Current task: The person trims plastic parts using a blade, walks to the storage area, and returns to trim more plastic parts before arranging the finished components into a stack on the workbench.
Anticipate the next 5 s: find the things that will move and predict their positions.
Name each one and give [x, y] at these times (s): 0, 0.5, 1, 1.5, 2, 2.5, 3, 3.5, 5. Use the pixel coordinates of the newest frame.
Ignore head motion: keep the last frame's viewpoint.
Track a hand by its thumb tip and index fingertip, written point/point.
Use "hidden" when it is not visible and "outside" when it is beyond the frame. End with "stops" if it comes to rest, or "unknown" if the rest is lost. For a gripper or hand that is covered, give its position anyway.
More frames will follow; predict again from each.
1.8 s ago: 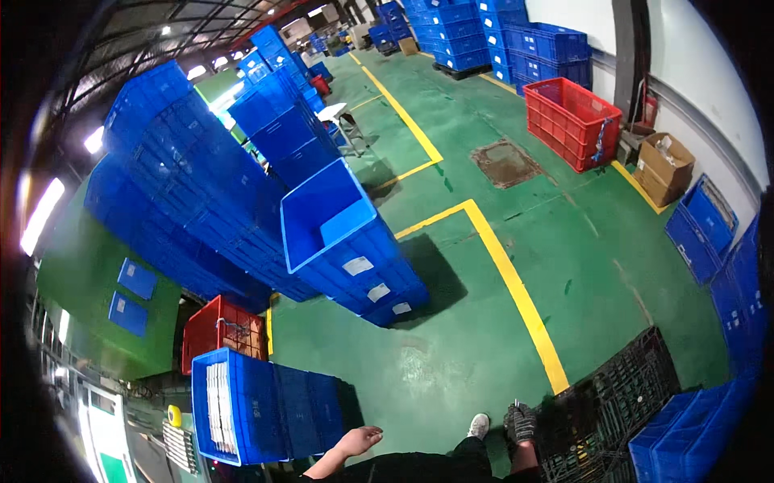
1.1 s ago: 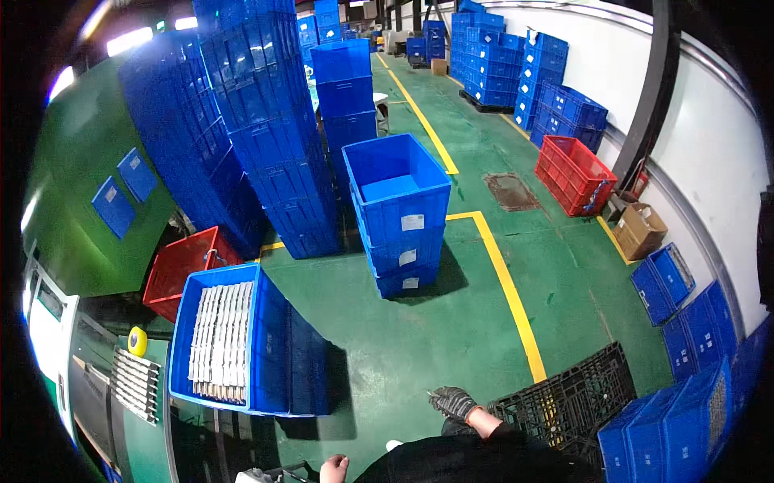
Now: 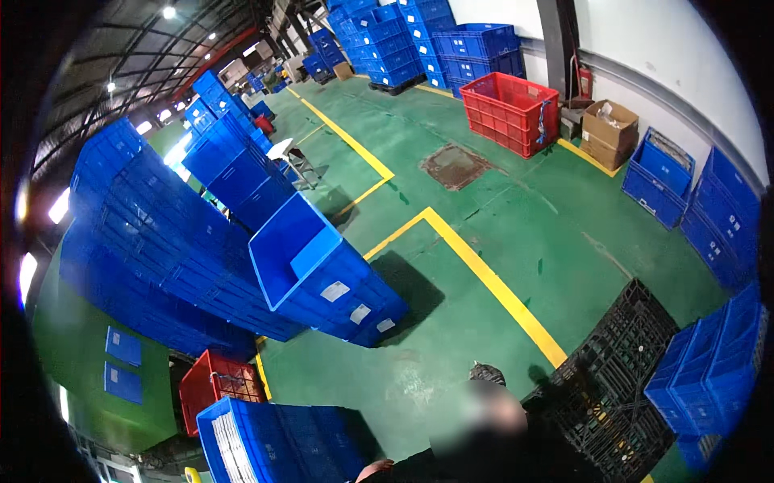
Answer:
small trimming blade: hidden hidden [409, 387] outside outside outside outside outside outside
left hand: [393, 464]/[391, 460] [395, 456]/[394, 452] outside outside outside outside outside outside outside
right hand: [475, 367]/[470, 375] [474, 357]/[470, 367] [409, 392]/[411, 398] outside outside outside outside outside outside

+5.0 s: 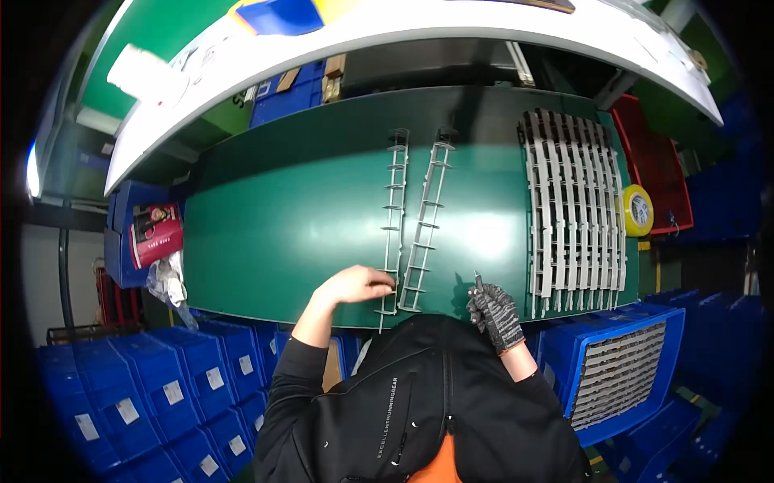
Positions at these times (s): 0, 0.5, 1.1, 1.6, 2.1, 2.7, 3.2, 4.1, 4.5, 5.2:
small trimming blade: [479, 281] [457, 286] [449, 216] [430, 233] [412, 252] [408, 275] [435, 256] [436, 243] [419, 259] [437, 239]
long gray finned plastic part: [394, 223] [378, 241] [346, 292] [326, 289] [329, 290] [329, 286] [333, 284] [359, 272] [355, 275] [364, 271]
left hand: [387, 290]/[391, 280] [398, 255]/[389, 246] [366, 335]/[382, 312] [359, 292]/[375, 286] [363, 297]/[378, 289] [370, 289]/[388, 275] [369, 286]/[386, 272] [371, 295]/[388, 283] [372, 296]/[391, 285] [385, 291]/[401, 287]
right hand: [478, 292]/[472, 294] [457, 299]/[453, 302] [424, 233]/[426, 242] [430, 247]/[429, 240] [421, 262]/[420, 254] [419, 284]/[422, 276] [436, 273]/[439, 265] [446, 248]/[439, 249] [430, 265]/[424, 264] [436, 252]/[437, 238]

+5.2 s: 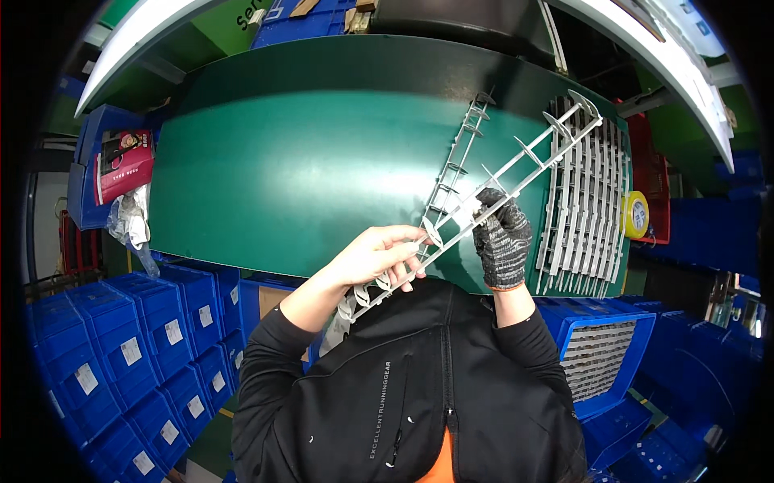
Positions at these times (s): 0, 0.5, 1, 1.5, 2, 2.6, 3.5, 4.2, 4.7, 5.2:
small trimming blade: [480, 197] [526, 200] [463, 179] [460, 184] [457, 188] [458, 222] [484, 190] [472, 185] [451, 196] [428, 208]
long gray finned plastic part: [466, 215] [428, 212] [447, 223] [459, 216] [459, 220] [434, 201] [460, 183] [471, 173] [481, 158] [468, 157]
left hand: [414, 245]/[427, 242] [403, 234]/[407, 239] [408, 256]/[408, 258] [408, 256]/[406, 257] [408, 256]/[410, 257] [407, 245]/[404, 241] [423, 229]/[418, 218] [425, 229]/[420, 219] [397, 227]/[406, 224] [401, 209]/[408, 220]
right hand: [477, 211]/[479, 196] [523, 204]/[508, 204] [464, 208]/[459, 191] [462, 208]/[458, 198] [465, 206]/[460, 193] [463, 226]/[460, 224] [467, 203]/[467, 203] [457, 201]/[456, 203] [498, 166]/[493, 165] [444, 223]/[434, 216]

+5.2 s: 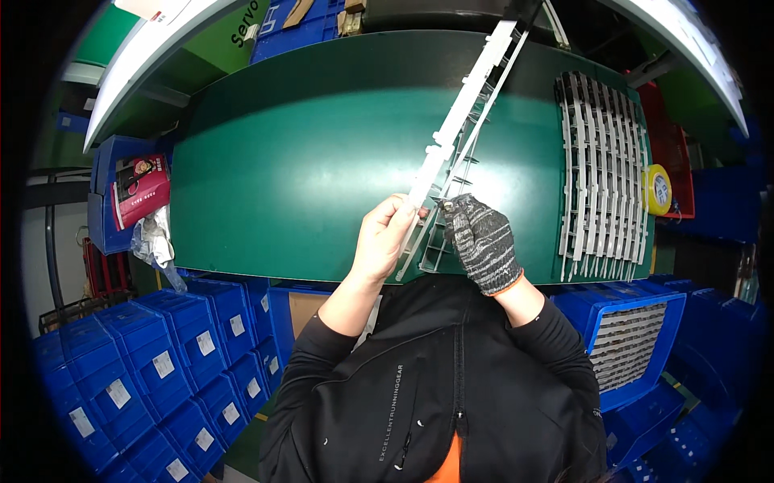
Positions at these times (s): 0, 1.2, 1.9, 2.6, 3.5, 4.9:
small trimming blade: [438, 202] [472, 163] [453, 190] [420, 238] [425, 211] [425, 223]
long gray finned plastic part: [455, 145] [442, 171] [416, 143] stops
long gray finned plastic part: [456, 187] [456, 187] [459, 165] [355, 159] [387, 248] [351, 248]
left hand: [410, 206]/[419, 216] [400, 201]/[423, 202] [379, 189]/[402, 192] [296, 109]/[310, 102] [410, 189]/[420, 194] [364, 182]/[375, 198]
right hand: [455, 216]/[445, 209] [474, 183]/[470, 178] [449, 199]/[460, 192] [437, 256]/[432, 238] [433, 227]/[436, 223] [428, 222]/[427, 219]

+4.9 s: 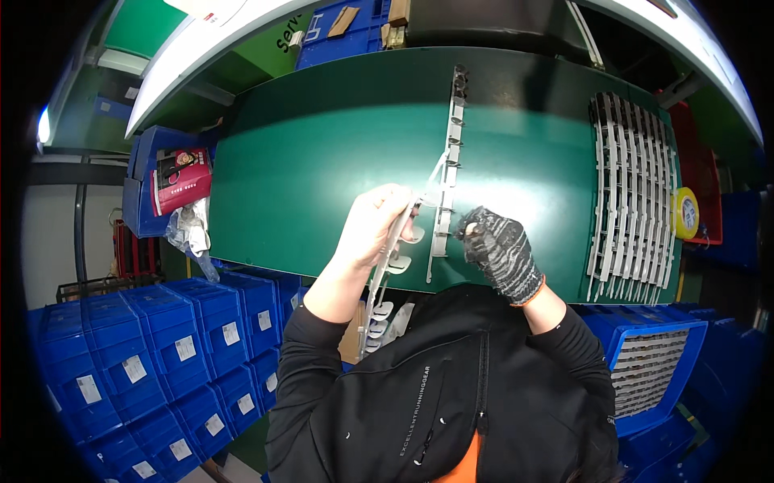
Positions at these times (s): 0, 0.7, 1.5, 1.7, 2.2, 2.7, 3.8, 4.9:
small trimming blade: [461, 233] [445, 225] [475, 206] [482, 200] [529, 198] hidden [456, 230] hidden
long gray finned plastic part: [394, 248] [419, 256] [416, 259] [437, 213] [249, 210] [433, 199] [434, 230] [435, 229]
left hand: [407, 190]/[415, 206] [436, 198]/[444, 216] [441, 202]/[447, 214] [442, 207]/[441, 214] [136, 180]/[159, 189] [261, 215]/[286, 238] [436, 189]/[452, 193] [439, 191]/[457, 196]
right hand: [463, 232]/[463, 230] [453, 237]/[455, 235] [466, 235]/[457, 228] [468, 225]/[462, 227] [503, 202]/[501, 201] [551, 166]/[548, 168] [466, 242]/[473, 235] unknown

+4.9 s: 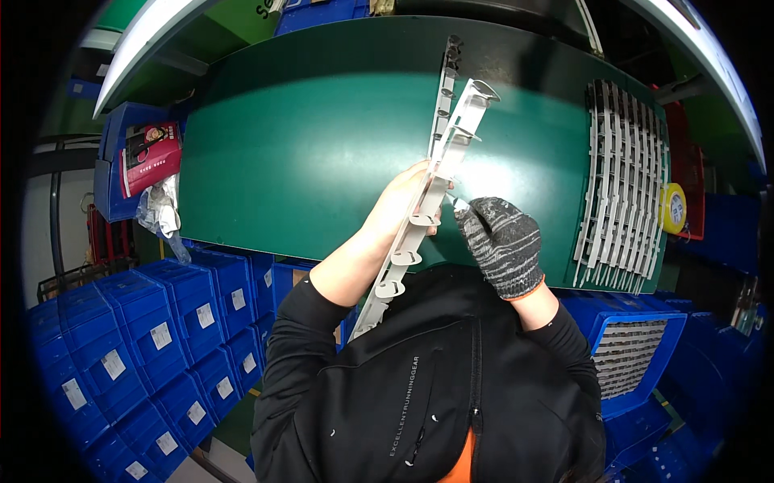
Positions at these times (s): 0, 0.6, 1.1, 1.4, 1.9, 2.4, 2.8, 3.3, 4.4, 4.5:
small trimming blade: hidden [485, 181] [468, 218] [514, 166] [514, 179] [514, 192] [502, 200] [502, 196] hidden hidden
long gray finned plastic part: [444, 97] [444, 97] [444, 97] [444, 97] [444, 97] [444, 97] [444, 97] [444, 97] [437, 133] [431, 109]
long gray finned plastic part: [423, 208] [433, 182] [445, 175] [452, 203] [534, 190] [527, 152] [528, 150] [540, 140] [535, 161] [561, 148]
left hand: [430, 167]/[447, 173] [432, 164]/[430, 188] [443, 181]/[430, 196] [452, 183]/[443, 200] [416, 213]/[423, 213] [441, 183]/[448, 206] [455, 177]/[453, 202] [475, 188]/[477, 203] [418, 201]/[412, 183] [423, 196]/[416, 176]

